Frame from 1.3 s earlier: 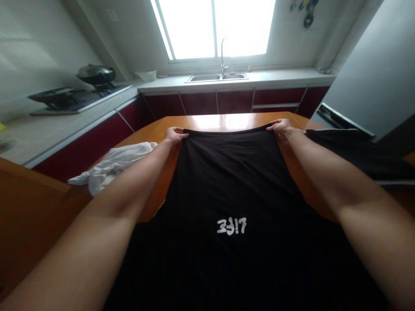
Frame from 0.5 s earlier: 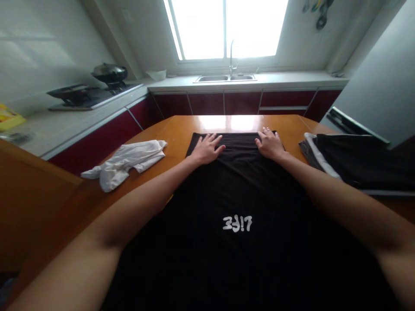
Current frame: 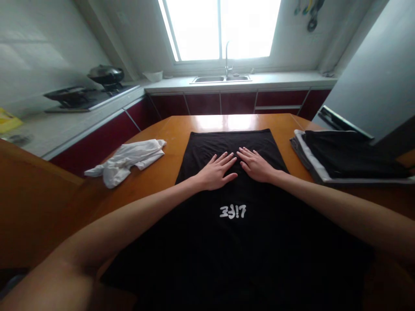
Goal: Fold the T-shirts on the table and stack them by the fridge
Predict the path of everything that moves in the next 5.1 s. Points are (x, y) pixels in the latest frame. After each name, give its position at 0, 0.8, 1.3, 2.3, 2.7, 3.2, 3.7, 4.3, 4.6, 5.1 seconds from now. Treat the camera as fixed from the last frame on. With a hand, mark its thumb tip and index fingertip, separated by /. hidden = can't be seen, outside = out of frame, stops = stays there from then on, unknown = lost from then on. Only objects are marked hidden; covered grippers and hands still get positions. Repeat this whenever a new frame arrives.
black T-shirt with white LIFE print: (233, 209) (233, 209) (234, 213) (239, 248) (239, 248) (239, 248) (239, 248) (239, 248) (248, 255) (247, 284)
left hand: (237, 177)/(240, 160) outside/(246, 305) outside (213, 181)/(200, 169) (213, 157)/(201, 151) (210, 145)/(201, 139) (203, 190)/(199, 171) (181, 203)/(180, 185) (163, 208)/(165, 201) (151, 251)/(145, 240)
right hand: (241, 162)/(235, 152) outside/(245, 292) outside (257, 184)/(265, 168) (261, 160)/(269, 152) (257, 146)/(263, 139) (212, 200)/(215, 179) (197, 230)/(203, 201) (195, 235)/(197, 207) (186, 259)/(183, 229)

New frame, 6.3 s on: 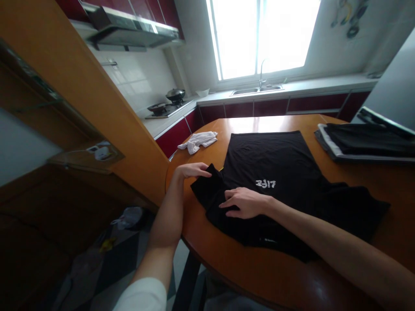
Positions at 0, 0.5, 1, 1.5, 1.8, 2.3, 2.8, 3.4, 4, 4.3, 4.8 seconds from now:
left hand: (212, 178)/(213, 178) (227, 170)/(233, 172) (219, 156)/(219, 157) (225, 167)/(225, 166) (229, 170)/(228, 169) (231, 166)/(233, 164) (229, 163)/(234, 163) (230, 162)/(233, 163) (217, 153)/(220, 156) (229, 163)/(229, 164) (231, 162)/(233, 163)
right hand: (228, 214)/(222, 210) (236, 172)/(237, 171) (241, 182)/(237, 172) (244, 182)/(240, 174) (242, 179)/(239, 173) (245, 180)/(245, 177) (239, 179)/(239, 171) (240, 177)/(239, 173) (241, 177)/(242, 178) (244, 172)/(240, 171) (249, 171)/(245, 169)

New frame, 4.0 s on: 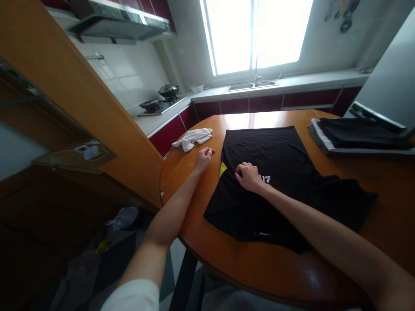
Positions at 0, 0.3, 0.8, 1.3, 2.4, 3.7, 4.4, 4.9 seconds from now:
left hand: (211, 150)/(215, 152) (223, 160)/(224, 161) (225, 158)/(228, 160) (237, 168)/(234, 159) (234, 205)/(240, 191) (231, 153)/(228, 146) (230, 152)/(227, 147) (241, 151)/(241, 143)
right hand: (236, 173)/(237, 174) (238, 168)/(235, 167) (244, 167)/(239, 165) (243, 168)/(239, 168) (241, 170)/(233, 169) (232, 179)/(227, 171) (232, 173)/(229, 171) (353, 168)/(349, 164)

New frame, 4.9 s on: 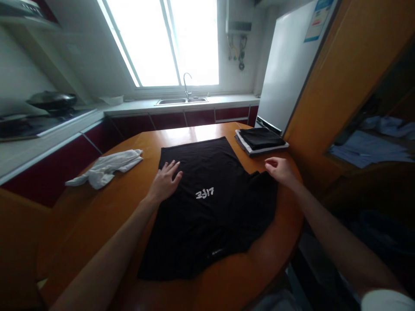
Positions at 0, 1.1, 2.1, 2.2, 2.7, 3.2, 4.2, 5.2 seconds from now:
left hand: (182, 172)/(180, 163) (206, 191)/(207, 179) (228, 210)/(229, 211) (228, 212)/(228, 213) (230, 180)/(232, 176) (230, 180)/(229, 178) (174, 180)/(176, 176) (169, 174)/(173, 173)
right hand: (265, 165)/(263, 163) (242, 189)/(241, 189) (239, 170)/(240, 173) (239, 172)/(240, 173) (240, 160)/(239, 166) (240, 163)/(242, 167) (235, 170)/(229, 163) (231, 175)/(232, 177)

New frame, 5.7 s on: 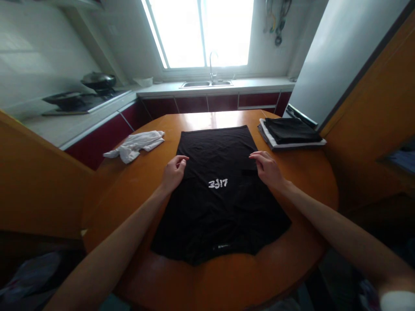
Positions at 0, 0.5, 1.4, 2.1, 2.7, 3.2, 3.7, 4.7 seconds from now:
left hand: (186, 161)/(189, 160) (191, 163)/(194, 162) (193, 165)/(196, 165) (193, 166)/(196, 166) (192, 165)/(196, 165) (191, 165)/(194, 164) (183, 162)/(187, 161) (194, 171)/(192, 163)
right hand: (256, 161)/(247, 159) (258, 203)/(247, 187) (253, 174)/(257, 160) (257, 153)/(253, 153) (260, 160)/(259, 161) (260, 159)/(258, 157) (261, 157)/(254, 154) (255, 158)/(252, 154)

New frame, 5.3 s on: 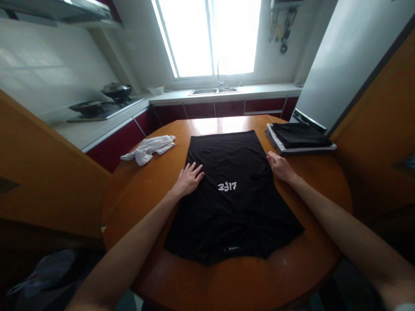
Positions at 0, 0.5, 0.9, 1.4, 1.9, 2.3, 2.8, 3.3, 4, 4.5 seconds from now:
left hand: (203, 172)/(201, 166) (212, 177)/(211, 168) (212, 177)/(211, 168) (212, 178)/(211, 168) (212, 178)/(211, 168) (216, 180)/(216, 169) (220, 185)/(219, 173) unknown
right hand: (267, 156)/(265, 153) (257, 167)/(254, 159) (255, 168)/(251, 160) (256, 170)/(250, 163) (252, 170)/(247, 161) (246, 174)/(243, 163) (244, 178)/(240, 167) (245, 176)/(240, 165) (262, 190)/(259, 172) (253, 207)/(251, 184)

